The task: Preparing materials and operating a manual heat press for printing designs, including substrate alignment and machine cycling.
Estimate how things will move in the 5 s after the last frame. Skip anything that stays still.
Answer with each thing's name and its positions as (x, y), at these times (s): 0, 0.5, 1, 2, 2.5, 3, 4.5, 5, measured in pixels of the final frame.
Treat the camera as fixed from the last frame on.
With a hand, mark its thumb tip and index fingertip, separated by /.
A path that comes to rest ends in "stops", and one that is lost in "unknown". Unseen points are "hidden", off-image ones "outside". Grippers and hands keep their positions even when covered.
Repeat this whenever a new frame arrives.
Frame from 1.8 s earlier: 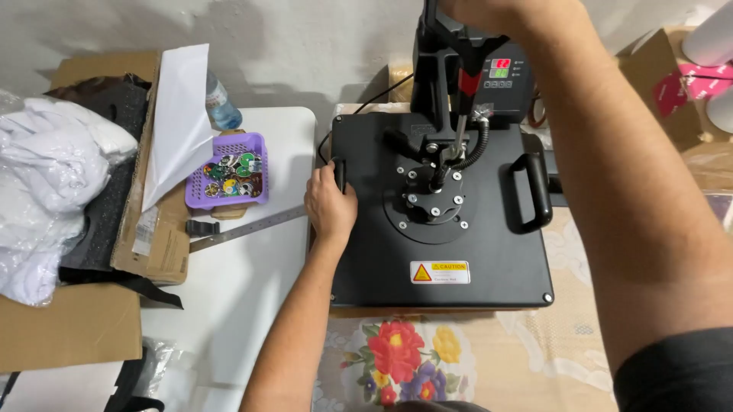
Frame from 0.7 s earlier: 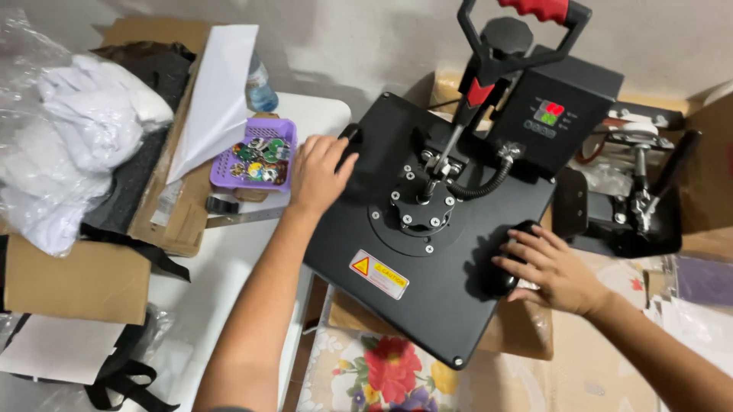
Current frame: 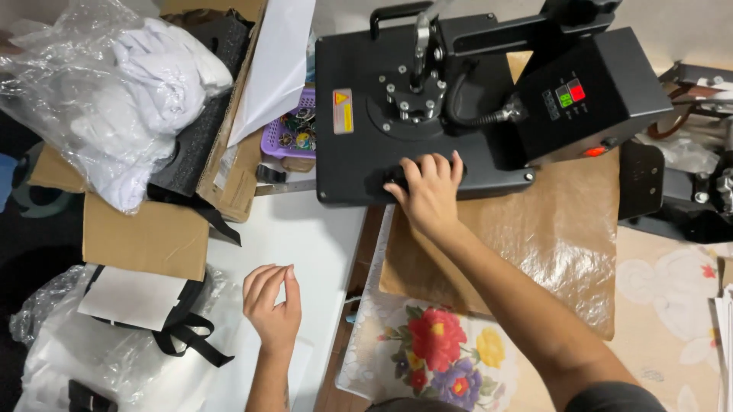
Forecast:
black swing-away heat press head: (415, 114) (410, 87) (395, 106) stops
brown Teflon sheet: (515, 235) (515, 235) (515, 235) (519, 245) outside (574, 408) (411, 404) (411, 404)
left hand: (286, 269)/(290, 268) (313, 257)/(317, 259) (383, 200)/(379, 197) (391, 195)/(391, 194) (368, 344)/(370, 345) (437, 322)/(428, 317) outside outside
right hand: (386, 185)/(405, 163) (357, 149)/(384, 114) (568, 216)/(578, 211) (621, 225)/(619, 227) outside (680, 348)/(680, 350) outside outside

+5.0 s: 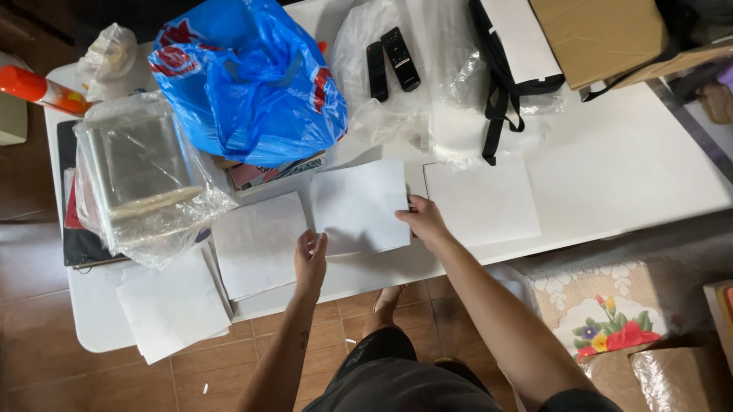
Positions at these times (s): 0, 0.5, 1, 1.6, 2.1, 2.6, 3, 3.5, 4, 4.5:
stack of white sheets: (361, 208) (358, 253) (259, 250) (266, 246) stops
small white paper-covered panel: (481, 200) (481, 200) (481, 200) (481, 200) (462, 205) (373, 205) stops
left hand: (324, 234)/(310, 233) (311, 273)/(312, 269) (222, 274)/(216, 271) (325, 249)/(316, 237) (422, 220)/(408, 214) (368, 245)/(341, 237) (461, 253)/(440, 228) outside outside (696, 366)/(673, 359)
right hand: (396, 213)/(402, 201) (398, 258)/(398, 241) (295, 250)/(305, 239) (396, 215)/(407, 196) (500, 199)/(513, 198) (410, 205)/(424, 195) (489, 233)/(499, 217) outside outside outside

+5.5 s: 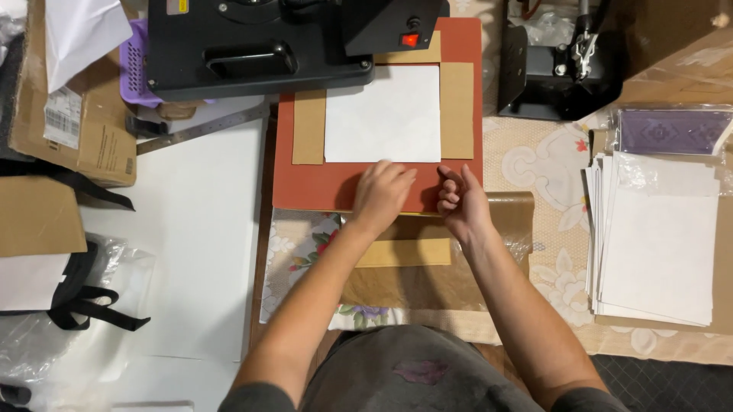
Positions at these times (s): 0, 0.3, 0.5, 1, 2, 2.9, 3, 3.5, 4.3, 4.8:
small white paper-covered panel: (383, 114) (383, 114) (383, 120) (383, 118) (383, 129) (427, 219) (411, 225) (211, 347) (173, 341) (173, 341)
left hand: (413, 183)/(416, 175) (429, 163)/(426, 170) (431, 165)/(426, 172) (433, 165)/(426, 170) (341, 219)/(345, 226) (370, 240)/(370, 237) (358, 252)/(358, 248) (207, 401)/(216, 401) (209, 316)/(201, 307) (488, 262)/(497, 252)
right hand: (464, 166)/(441, 170) (467, 165)/(441, 170) (466, 165)/(440, 170) (461, 159)/(440, 167) (431, 173)/(435, 187) (490, 264)/(497, 276) (485, 261)/(488, 272) (249, 319)/(259, 314) (269, 291)/(264, 275) (517, 280)/(516, 272)

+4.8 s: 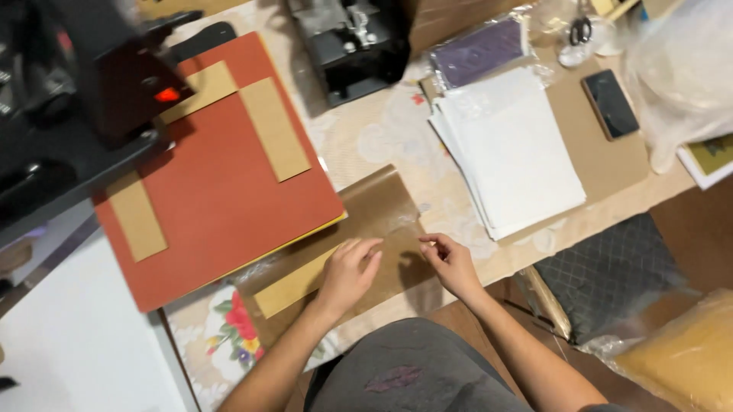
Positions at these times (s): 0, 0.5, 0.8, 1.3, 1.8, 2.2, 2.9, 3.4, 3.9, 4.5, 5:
brown cardboard strip: (275, 128) (275, 128) (275, 128) (275, 133) (283, 129) (291, 125) (80, 351) (73, 311) (68, 307) stops
brown cardboard strip: (136, 217) (136, 217) (136, 217) (136, 217) (136, 217) (136, 217) (136, 217) (136, 217) (130, 226) (136, 223) (24, 353)
left hand: (377, 254)/(380, 241) (385, 267)/(388, 259) (267, 309)/(267, 305) (229, 326)/(228, 321) (215, 333)/(216, 327) (222, 336)/(221, 330) outside outside outside (127, 406)/(126, 401) outside
right hand: (421, 250)/(418, 242) (423, 233)/(418, 225) (359, 234)/(356, 226) (279, 183)/(306, 141) (290, 183)/(317, 145) (308, 174)/(337, 138) (113, 369)/(107, 318) (87, 324)/(54, 299) (125, 268)/(153, 223) (168, 257)/(182, 213) (87, 349)/(47, 308)

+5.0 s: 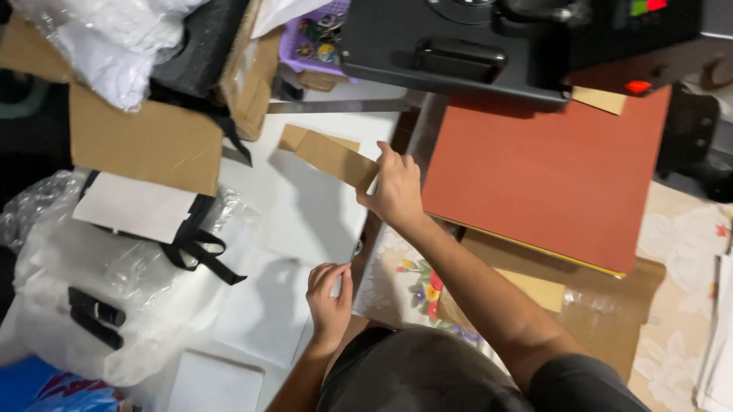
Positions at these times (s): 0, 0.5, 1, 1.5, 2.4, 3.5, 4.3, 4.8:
yellowish cardboard strip: (529, 290) (529, 290) (529, 290) (529, 290) (529, 290) (529, 290) (529, 290) (513, 288)
brown cardboard strip: (337, 159) (307, 152) stops
yellowish cardboard strip: (599, 100) (599, 100) (599, 100) (599, 100) (604, 106) (348, 220) (312, 185) (312, 185)
left hand: (346, 270)/(349, 266) (302, 297)/(303, 291) (341, 264)/(345, 260) (382, 294)/(384, 289) (532, 213)/(538, 195) (349, 228)/(375, 208) (432, 267)/(440, 260) (523, 308)/(541, 280)
right hand: (365, 192)/(382, 144) (330, 174)/(343, 135) (445, 190)/(466, 170) (624, 130)/(663, 94) (620, 133)/(660, 81) (549, 342)/(551, 307) (566, 336)/(570, 315) (585, 322)/(591, 309)

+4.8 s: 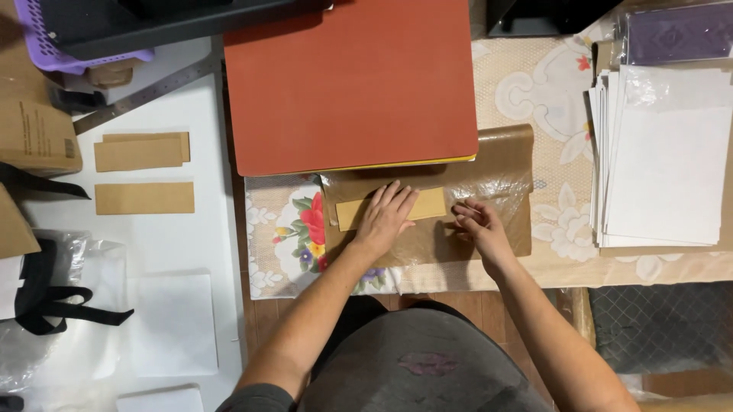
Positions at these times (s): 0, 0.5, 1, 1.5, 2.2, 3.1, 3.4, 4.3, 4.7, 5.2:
yellowish cardboard strip: (392, 209) (244, 233) (152, 201) (145, 202) stops
large white paper-covered panel: (667, 157) (667, 157) (667, 157) (667, 157) (667, 157) (628, 169) (630, 173) (393, 140) (351, 73) (343, 54)
left hand: (411, 224)/(415, 190) (255, 234)/(270, 218) (146, 213)/(166, 190) (270, 241)/(275, 230) (548, 218)/(544, 201) (590, 181)/(574, 177) (594, 181)/(575, 164) (334, 176)/(326, 164) (290, 162)/(284, 142) (277, 132)/(271, 118)
right hand: (458, 216)/(468, 199) (473, 220)/(478, 207) (415, 227)/(421, 215) (441, 232)/(445, 219) (671, 221)/(688, 209) (650, 193)/(674, 175) (677, 199)/(696, 182) (468, 153)/(467, 130) (415, 90)/(427, 73) (404, 63)/(416, 46)

